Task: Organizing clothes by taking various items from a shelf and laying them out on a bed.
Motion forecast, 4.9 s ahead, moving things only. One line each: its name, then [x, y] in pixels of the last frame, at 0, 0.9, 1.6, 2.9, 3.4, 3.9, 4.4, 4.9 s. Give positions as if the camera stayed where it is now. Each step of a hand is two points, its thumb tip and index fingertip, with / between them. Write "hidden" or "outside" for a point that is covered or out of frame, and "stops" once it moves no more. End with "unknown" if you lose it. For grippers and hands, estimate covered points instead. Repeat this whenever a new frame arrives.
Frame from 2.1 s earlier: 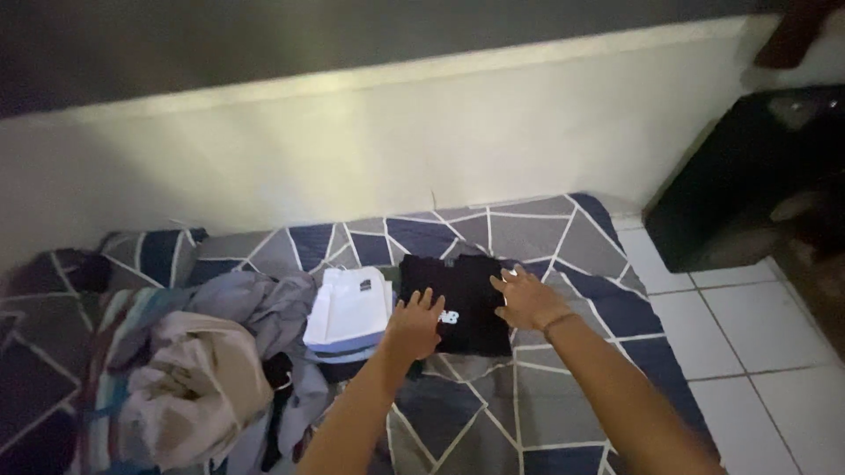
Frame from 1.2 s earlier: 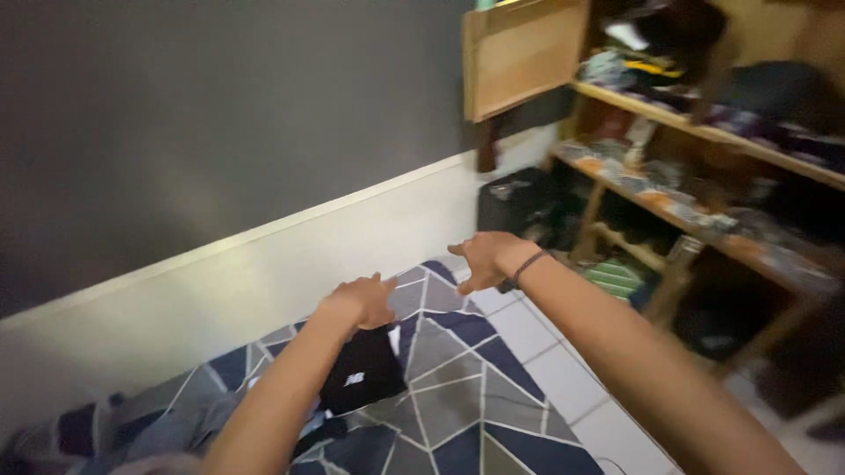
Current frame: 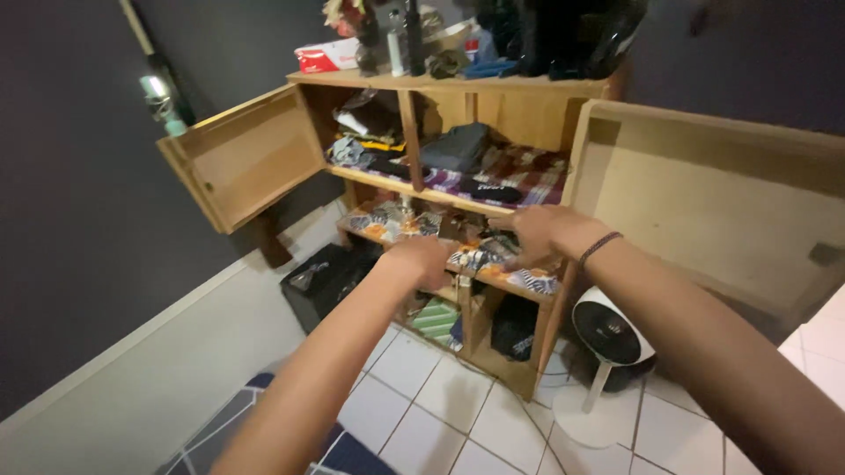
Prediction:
folded gray and white clothes bundle: [456, 148] [456, 148] [456, 148] [458, 141] [460, 145] [468, 140] [462, 138] [475, 141]
left hand: [446, 281]/[451, 247] [468, 198]/[462, 175] [455, 185]/[451, 172] [446, 167]/[446, 150] [453, 178]/[442, 163] [452, 153]/[455, 134] [455, 156]/[453, 148] [461, 142]/[464, 131]
right hand: [507, 278]/[489, 222] [517, 195]/[499, 159] [493, 172]/[487, 157] [467, 146]/[473, 137] [463, 176]/[468, 153] [482, 157]/[488, 151] [475, 160]/[474, 143] [493, 159]/[496, 152]

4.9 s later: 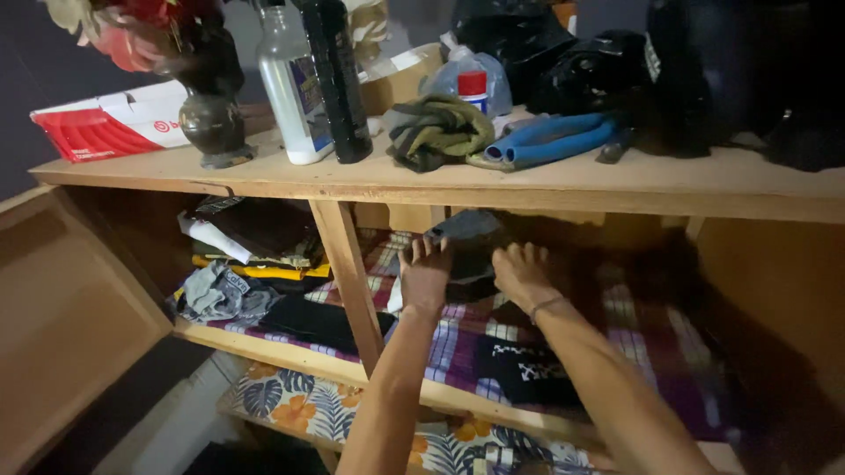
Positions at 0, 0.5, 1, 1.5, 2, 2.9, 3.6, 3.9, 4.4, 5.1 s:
folded gray and white clothes bundle: [465, 253] [488, 276] [518, 321] [497, 404] outside hidden hidden hidden hidden hidden
left hand: [440, 257]/[442, 237] [448, 282]/[464, 254] [461, 326]/[469, 308] [448, 420]/[454, 384] outside unknown
right hand: [502, 281]/[502, 266] [537, 272]/[519, 238] [584, 304]/[559, 264] [591, 345]/[561, 308] outside unknown

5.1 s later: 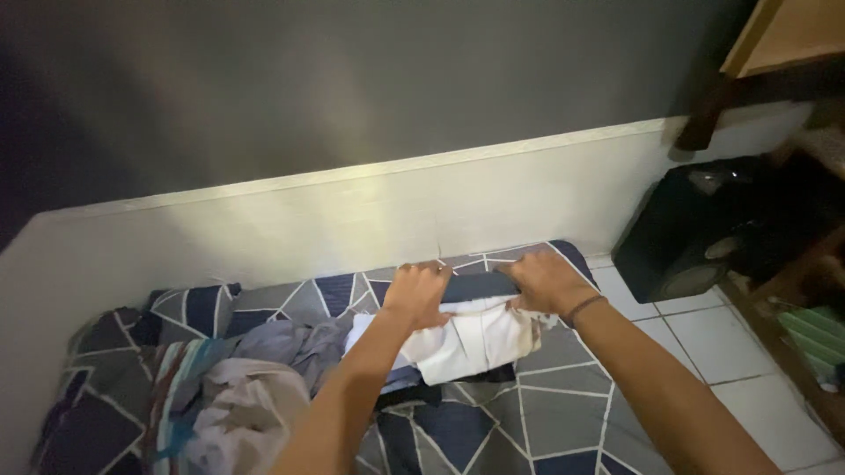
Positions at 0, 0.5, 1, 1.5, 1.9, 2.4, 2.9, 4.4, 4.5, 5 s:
folded gray and white clothes bundle: [473, 323] [470, 338] [452, 304] [453, 323] [460, 334] [460, 334] [460, 334] hidden hidden hidden
left hand: [449, 319]/[442, 272] [448, 339]/[448, 303] [436, 338]/[435, 334] [440, 351]/[440, 343] [448, 343]/[457, 312] [522, 337]/[537, 279] outside outside outside outside
right hand: [512, 309]/[494, 268] [498, 326]/[486, 306] [493, 337]/[475, 325] [492, 340]/[488, 328] [513, 333]/[506, 297] [647, 329]/[648, 246] outside outside outside outside

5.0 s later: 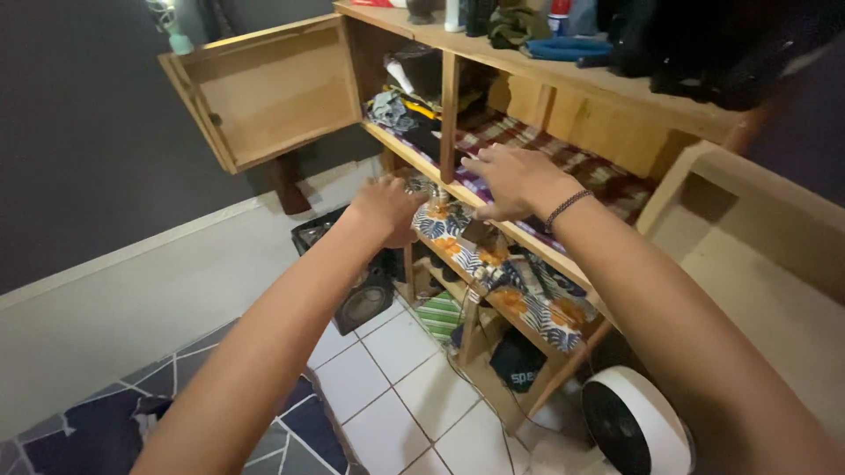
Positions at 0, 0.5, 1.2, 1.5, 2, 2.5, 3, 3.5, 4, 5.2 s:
left hand: [415, 238]/[423, 199] [393, 199]/[400, 159] [380, 152]/[383, 129] [384, 148]/[390, 124] [392, 125]/[401, 103] [414, 122]/[421, 92] [414, 108]/[426, 85] [435, 84]/[437, 73] [429, 87]/[433, 84] [428, 83]/[433, 64]
right hand: [480, 219]/[468, 159] [425, 172]/[408, 126] [428, 151]/[425, 120] [412, 139]/[409, 112] [418, 133]/[427, 118] [420, 119]/[437, 90] [433, 95]/[443, 95] [444, 97]/[455, 90] [449, 89]/[453, 73] [459, 84]/[460, 77]

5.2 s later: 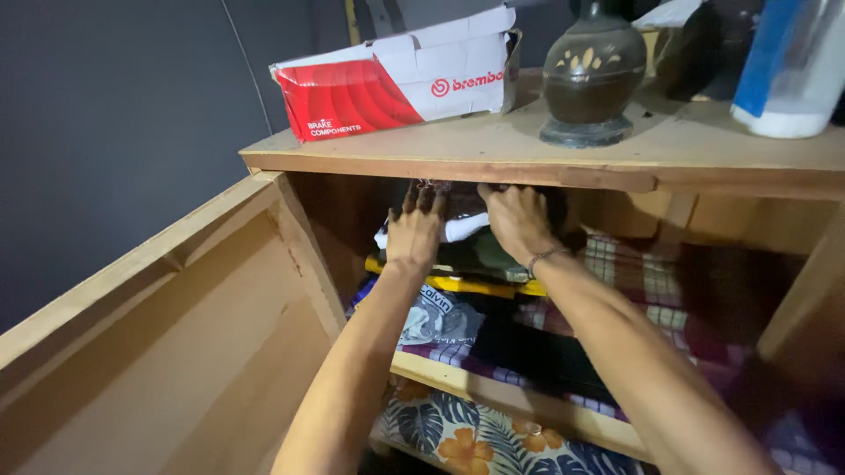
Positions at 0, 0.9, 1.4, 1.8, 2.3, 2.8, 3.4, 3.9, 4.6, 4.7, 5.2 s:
folded brown patterned and white clothes bundle: [462, 211] [453, 285] [530, 426] outside outside hidden hidden hidden hidden hidden outside
left hand: [433, 217]/[441, 182] [402, 241]/[410, 216] [430, 413]/[448, 361] unknown
right hand: [495, 200]/[483, 187] [516, 217]/[496, 209] [646, 352]/[612, 312] outside/[802, 425] unknown

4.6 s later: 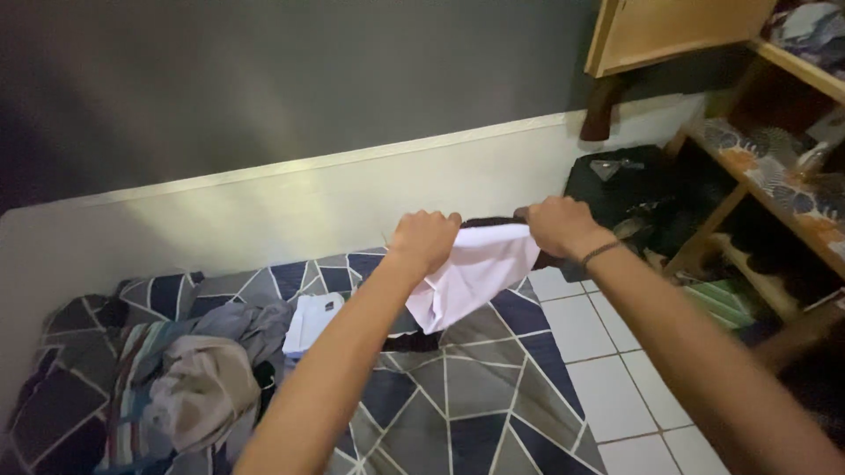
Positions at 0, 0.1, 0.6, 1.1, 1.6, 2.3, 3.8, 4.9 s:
folded brown patterned and white clothes bundle: [475, 267] [476, 271] [480, 321] [478, 310] [475, 321] [479, 328] [479, 328] hidden
left hand: [442, 235]/[447, 228] [441, 241]/[444, 233] [444, 292]/[444, 293] [447, 298]/[449, 286] [454, 344]/[452, 318] [472, 307]/[476, 272] outside outside
right hand: [536, 222]/[521, 219] [531, 240]/[519, 231] [513, 292]/[511, 290] [501, 293]/[495, 283] [493, 345]/[493, 322] [525, 298]/[520, 269] outside outside

